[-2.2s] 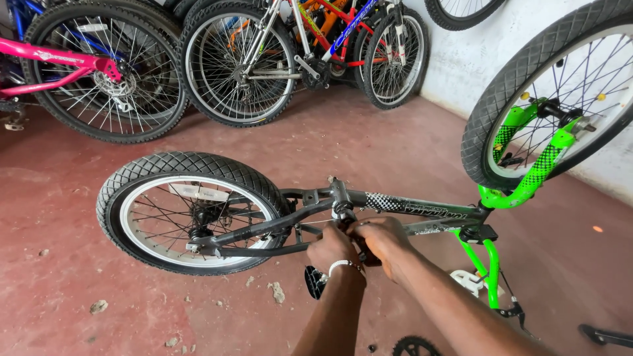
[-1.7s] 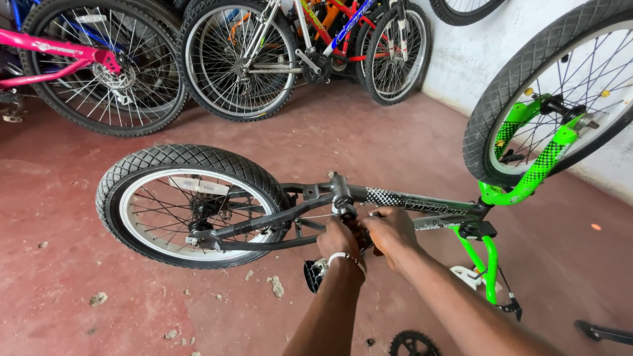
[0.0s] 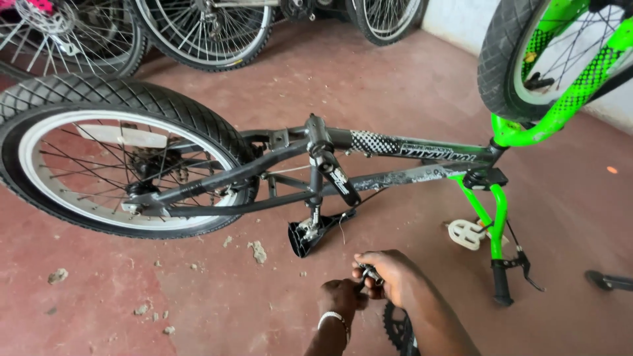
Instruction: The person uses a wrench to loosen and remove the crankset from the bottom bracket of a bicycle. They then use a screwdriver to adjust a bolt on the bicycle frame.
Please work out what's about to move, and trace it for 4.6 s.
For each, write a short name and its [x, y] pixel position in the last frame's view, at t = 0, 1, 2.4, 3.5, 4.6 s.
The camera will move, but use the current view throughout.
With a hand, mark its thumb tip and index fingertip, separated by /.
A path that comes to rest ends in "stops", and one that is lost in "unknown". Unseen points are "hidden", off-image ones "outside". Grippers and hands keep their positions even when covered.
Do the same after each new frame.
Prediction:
metal crank puller wrench: [370, 276] [338, 193] [362, 216] [319, 264] [335, 252]
left hand: [350, 284]/[357, 288] [317, 195]/[338, 198] [339, 244]/[335, 196] [296, 149]/[317, 199] [349, 196]/[335, 220]
right hand: [357, 256]/[357, 262] [339, 212]/[335, 189] [380, 205]/[375, 235] [334, 203]/[330, 191] [350, 200]/[348, 197]

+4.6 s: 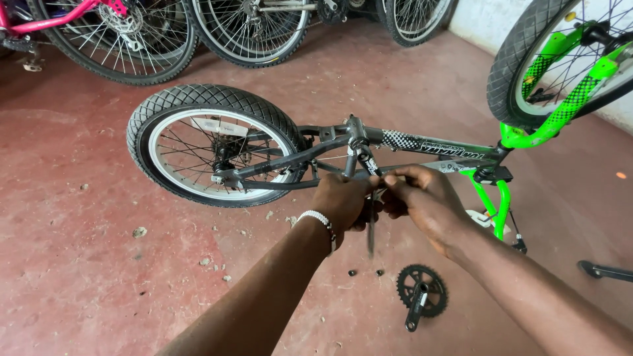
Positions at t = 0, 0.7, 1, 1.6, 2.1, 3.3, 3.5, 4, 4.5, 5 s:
metal crank puller wrench: [372, 213] [373, 217] [394, 184] [387, 188] [378, 172] [377, 173] [376, 171] [369, 173] [368, 175] [371, 181]
left hand: [385, 175]/[372, 192] [363, 166]/[358, 171] [384, 163]/[386, 197] [383, 171]/[364, 175] [366, 156]/[353, 162] [372, 163]/[357, 168] [366, 158]/[354, 164] [365, 156]/[353, 166] [363, 161]/[349, 169] [354, 172]/[348, 178]
right hand: [384, 179]/[382, 178] [378, 187]/[369, 187] [394, 158]/[388, 178] [386, 177]/[391, 187] [383, 140]/[373, 180] [371, 174]/[385, 176] [377, 156]/[383, 175] [374, 157]/[379, 169] [376, 159]/[378, 174] [362, 187]/[369, 188]

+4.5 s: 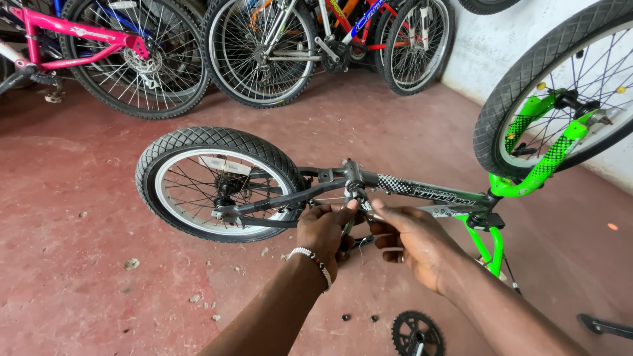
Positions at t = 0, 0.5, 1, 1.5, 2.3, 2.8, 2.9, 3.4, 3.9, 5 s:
metal crank puller wrench: [364, 218] [367, 223] [372, 247] [416, 233] [422, 223] [414, 225] [414, 226] [415, 228] stops
black crank arm: [363, 203] [363, 203] [363, 203] [363, 203] [382, 208] [392, 191] stops
left hand: [359, 204]/[347, 211] [350, 213]/[345, 220] [344, 228]/[351, 223] [354, 232]/[368, 233] [378, 186]/[366, 204] [367, 183]/[380, 195] [364, 182]/[381, 195] [354, 182]/[380, 194] [355, 182]/[381, 194] [387, 200]/[392, 203]
right hand: [372, 203]/[373, 217] [358, 229]/[365, 230] [365, 228]/[354, 243] [416, 229]/[400, 228] [423, 223]/[407, 219] [417, 224]/[402, 225] [417, 225]/[402, 226] [418, 220]/[405, 224] stops

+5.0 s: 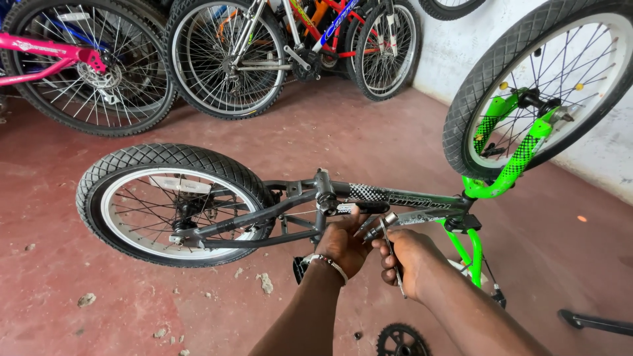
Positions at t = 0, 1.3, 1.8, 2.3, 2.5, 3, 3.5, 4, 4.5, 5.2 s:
left hand: [357, 210]/[362, 213] [341, 209]/[355, 208] [343, 211]/[354, 204] [361, 213]/[361, 218] [350, 204]/[356, 213] [350, 201]/[355, 211] [356, 207]/[359, 212] [360, 213]/[361, 216] [351, 211]/[359, 211] [354, 212]/[360, 212]

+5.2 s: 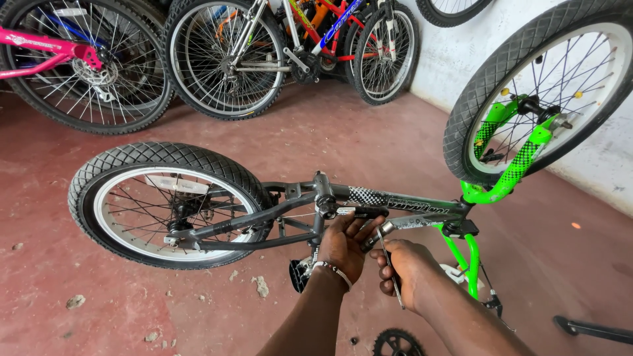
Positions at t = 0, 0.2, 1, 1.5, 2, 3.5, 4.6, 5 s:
metal crank puller wrench: [385, 251] [384, 251] [386, 251] [386, 250] [386, 251] [337, 237] stops
black crank arm: [356, 211] [356, 211] [356, 212] [356, 211] [356, 211] [308, 218] stops
left hand: [353, 216]/[360, 217] [356, 218]/[353, 226] [363, 225]/[358, 224] [362, 227]/[357, 225] [354, 225]/[353, 227] [306, 228]/[302, 222] [309, 228]/[306, 219] [300, 234]/[299, 229]
right hand: [388, 244]/[376, 250] [388, 244]/[378, 250] [390, 245]/[379, 249] [391, 245]/[378, 251] [390, 245]/[380, 249] [369, 240]/[337, 236] [355, 222]/[338, 227] [336, 232]/[344, 231]

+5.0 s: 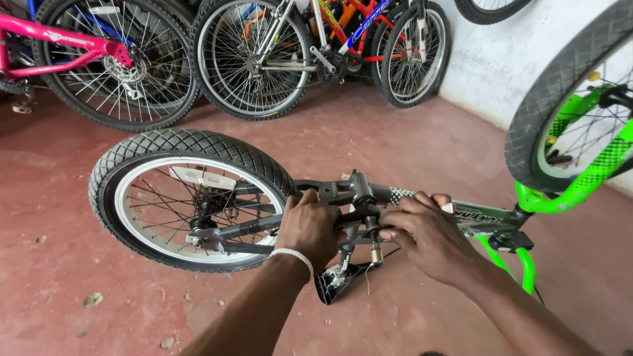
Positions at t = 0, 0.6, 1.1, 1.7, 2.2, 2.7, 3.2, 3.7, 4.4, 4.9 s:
metal crank puller wrench: [377, 237] [380, 230] [382, 228] [380, 230] [378, 231] [385, 225] [380, 227] [379, 237] [376, 230] [374, 244]
left hand: [337, 236]/[335, 230] [394, 263]/[341, 217] [393, 257]/[347, 209] [386, 255]/[351, 213] [386, 257]/[350, 214] [385, 262]/[347, 223] [384, 258]/[352, 218] [388, 265]/[348, 218] [383, 256]/[346, 216] [382, 261]/[349, 200]
right hand: [381, 236]/[389, 235] [387, 229]/[380, 228] [398, 226]/[385, 233] [388, 227]/[390, 227] [394, 228]/[393, 228] [390, 224]/[390, 218] [396, 222]/[384, 222] [398, 217]/[398, 230] [395, 222]/[387, 229] [371, 242]/[369, 245]

